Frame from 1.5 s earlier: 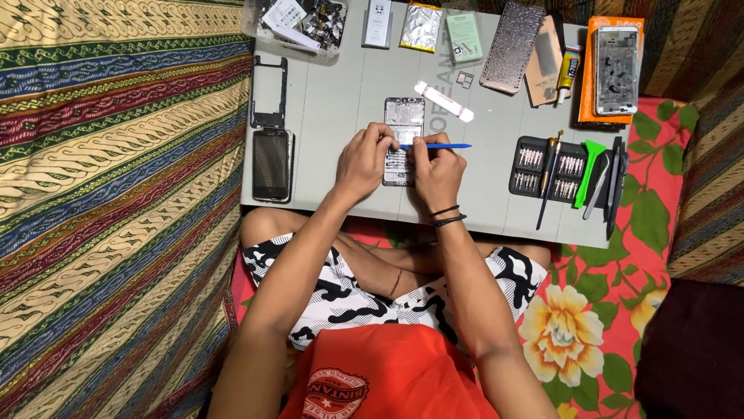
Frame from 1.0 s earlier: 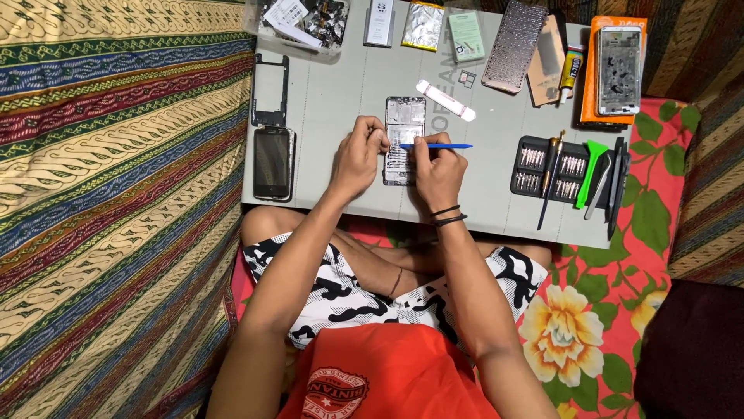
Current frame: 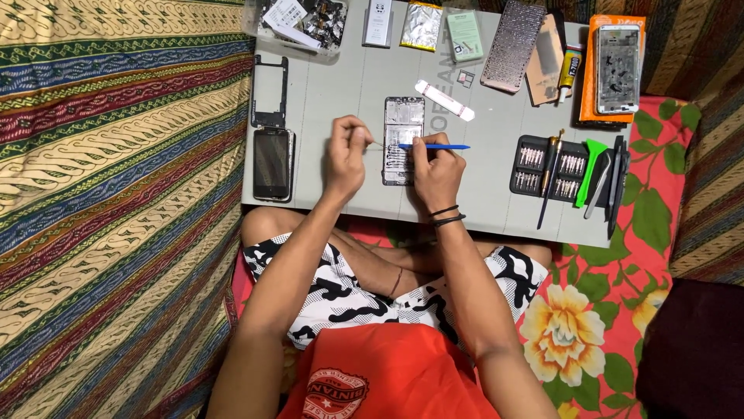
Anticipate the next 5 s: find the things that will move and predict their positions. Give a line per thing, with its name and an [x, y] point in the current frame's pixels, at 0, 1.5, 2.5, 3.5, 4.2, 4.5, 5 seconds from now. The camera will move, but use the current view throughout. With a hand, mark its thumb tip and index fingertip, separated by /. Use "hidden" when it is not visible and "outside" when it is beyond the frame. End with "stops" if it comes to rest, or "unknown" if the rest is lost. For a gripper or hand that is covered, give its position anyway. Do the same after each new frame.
left hand: [359, 128]/[363, 129] [384, 149]/[377, 161] [312, 10]/[322, 4] [385, 158]/[394, 137] [385, 157]/[392, 138] [387, 154]/[391, 144] [393, 145]/[390, 142]

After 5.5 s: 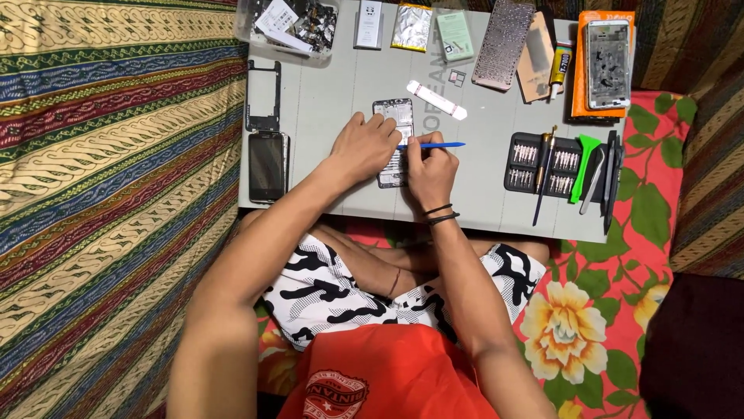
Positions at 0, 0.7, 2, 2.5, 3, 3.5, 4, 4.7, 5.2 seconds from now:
left hand: [391, 136]/[386, 140] [385, 145]/[381, 142] [386, 151]/[384, 148] [385, 147]/[383, 149] [389, 145]/[382, 143] [389, 145]/[383, 143] [385, 144]/[382, 142] [384, 142]/[384, 142] [381, 137]/[383, 134]

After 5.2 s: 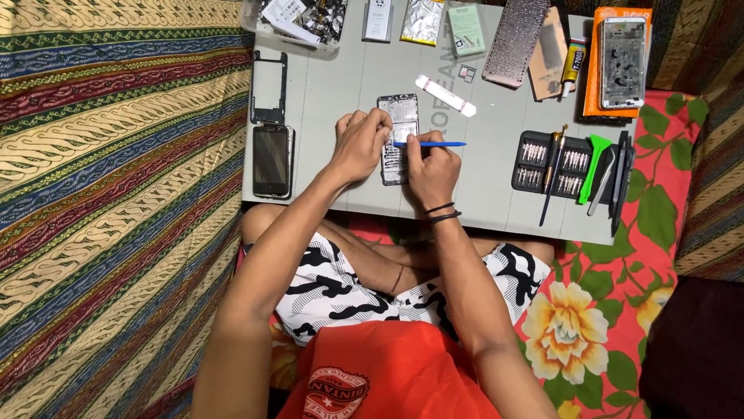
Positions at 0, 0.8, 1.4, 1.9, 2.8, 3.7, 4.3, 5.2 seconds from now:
blue plastic pry tool: [429, 144] [425, 144] [425, 143] [425, 143] [424, 143] [425, 145] [444, 148] [445, 152]
left hand: [386, 130]/[387, 128] [384, 147]/[391, 140] [387, 139]/[384, 138] [384, 136]/[382, 135] [360, 116]/[362, 114] [305, 14]/outside [346, 54]/[360, 45] [399, 145]/[393, 127]
right hand: [411, 136]/[416, 147] [408, 138]/[414, 147] [408, 138]/[413, 146] [407, 137]/[413, 146] [407, 137]/[412, 146] [409, 138]/[414, 149] [427, 137]/[426, 141] [431, 137]/[430, 138]

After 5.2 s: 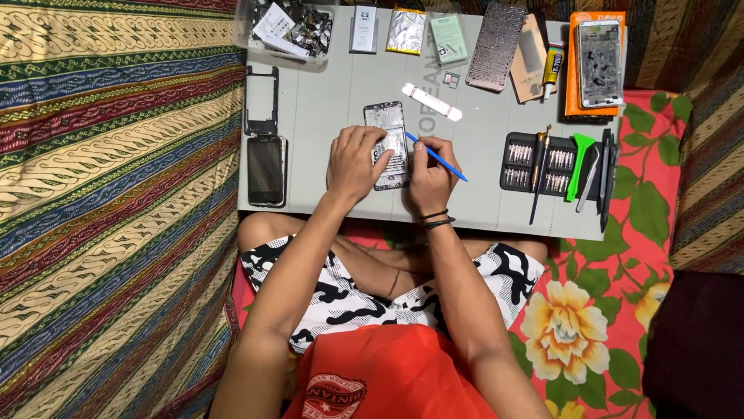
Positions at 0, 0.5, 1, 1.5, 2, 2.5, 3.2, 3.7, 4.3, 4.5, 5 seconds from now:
blue plastic pry tool: [436, 156] [434, 156] [436, 157] [434, 156] [434, 157] [436, 158] [440, 160] [444, 157] [446, 157] stops
left hand: [391, 151]/[385, 134] [391, 150]/[391, 140] [388, 149]/[390, 138] [393, 152]/[392, 144] [397, 153]/[395, 143] [397, 153]/[399, 141] [400, 140]/[396, 140] [396, 143]/[394, 134] [399, 133]/[391, 134] stops

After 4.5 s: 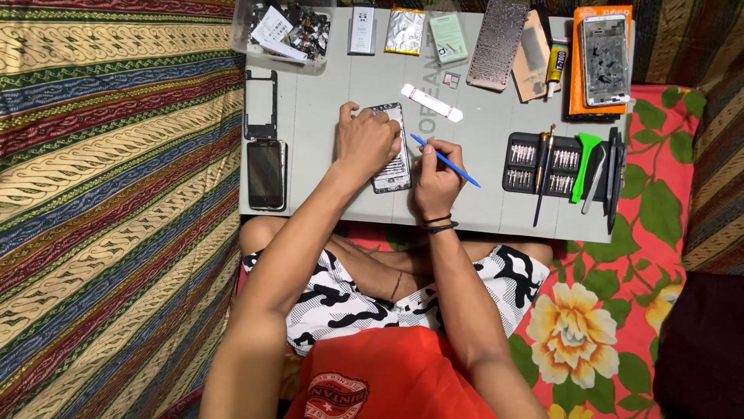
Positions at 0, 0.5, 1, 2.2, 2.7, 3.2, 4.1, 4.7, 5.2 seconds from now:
left hand: [398, 134]/[390, 135] [394, 137]/[390, 137] [392, 136]/[388, 138] [391, 140]/[389, 141] [366, 108]/[363, 107] [286, 21]/[291, 10] [385, 157]/[389, 143] [349, 88]/[346, 74] [291, 34]/outside

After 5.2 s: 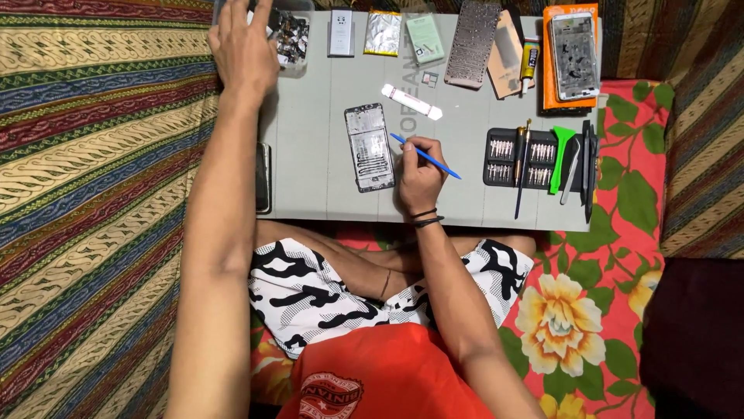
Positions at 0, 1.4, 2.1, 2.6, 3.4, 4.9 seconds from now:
blue plastic pry tool: [425, 156] [430, 158] [425, 160] [412, 159] [409, 172] [406, 174]
opened phone chassis with silver interior: [370, 147] [351, 164] [376, 163] [369, 175] [379, 170] [379, 169]
left hand: [267, 41]/outside [344, 137]/[340, 130] [353, 178]/[343, 168] [368, 195]/[362, 142] [384, 188]/[356, 139] [386, 186]/[359, 138]
right hand: [409, 147]/[409, 145] [415, 143]/[414, 142] [408, 145]/[407, 145] [398, 149]/[400, 143] [397, 162]/[400, 171] [390, 161]/[396, 173]

